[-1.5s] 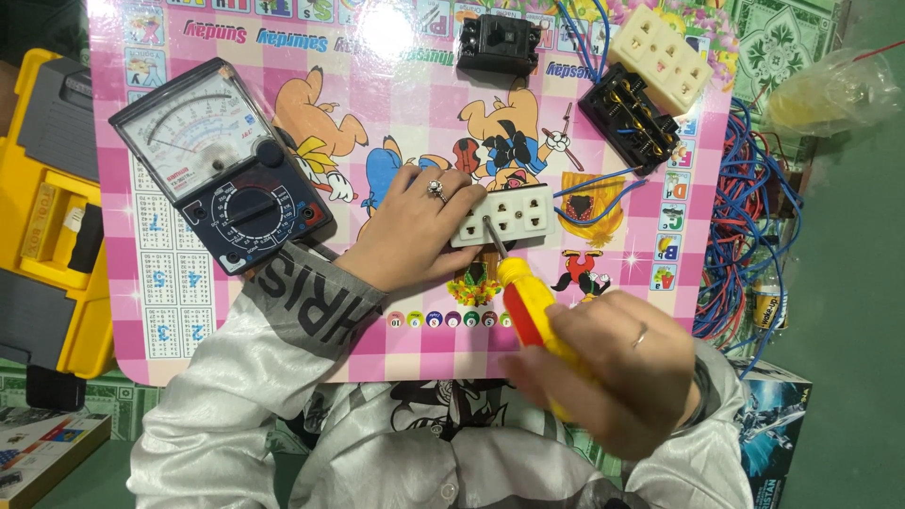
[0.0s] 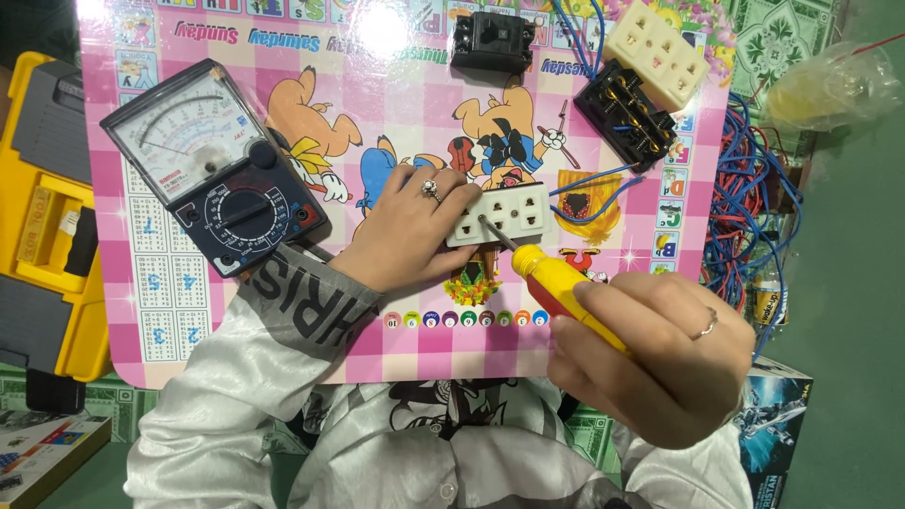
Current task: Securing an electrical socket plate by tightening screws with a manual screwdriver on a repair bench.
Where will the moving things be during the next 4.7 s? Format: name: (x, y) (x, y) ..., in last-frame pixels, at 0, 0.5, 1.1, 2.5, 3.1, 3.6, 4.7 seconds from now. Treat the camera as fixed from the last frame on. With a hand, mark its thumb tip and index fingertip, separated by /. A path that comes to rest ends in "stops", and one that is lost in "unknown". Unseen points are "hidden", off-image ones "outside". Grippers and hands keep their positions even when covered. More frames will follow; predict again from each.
yellow and red screwdriver: (563, 290) (569, 290) (569, 293) (580, 279) (580, 277) (574, 286) (585, 265)
right hand: (558, 344)/(565, 324) (548, 340)/(566, 319) (558, 342)/(571, 324) (599, 317)/(610, 311) (611, 337)/(635, 333) (557, 338)/(593, 289) (588, 318)/(615, 287)

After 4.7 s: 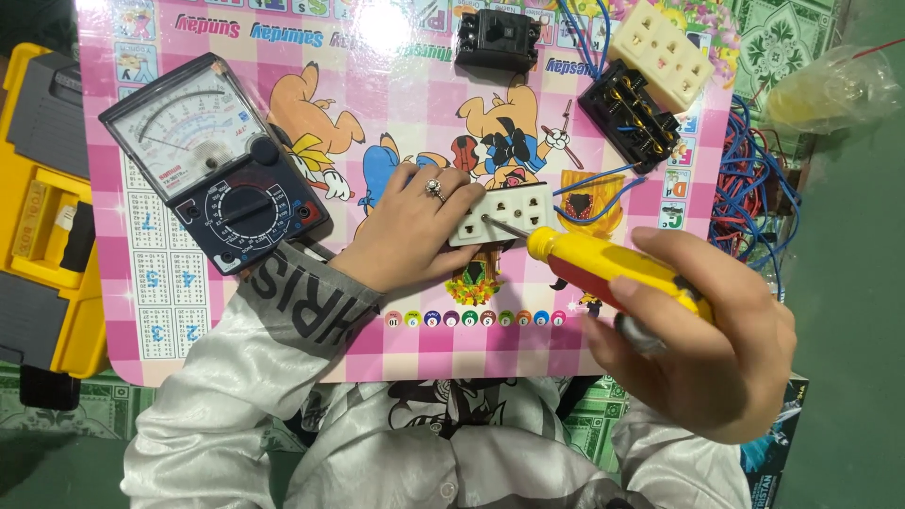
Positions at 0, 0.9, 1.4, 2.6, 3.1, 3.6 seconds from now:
right hand: (593, 318)/(621, 287) (606, 316)/(639, 308) (602, 335)/(628, 329) (621, 305)/(625, 308) (613, 302)/(629, 302) (616, 317)/(629, 307)

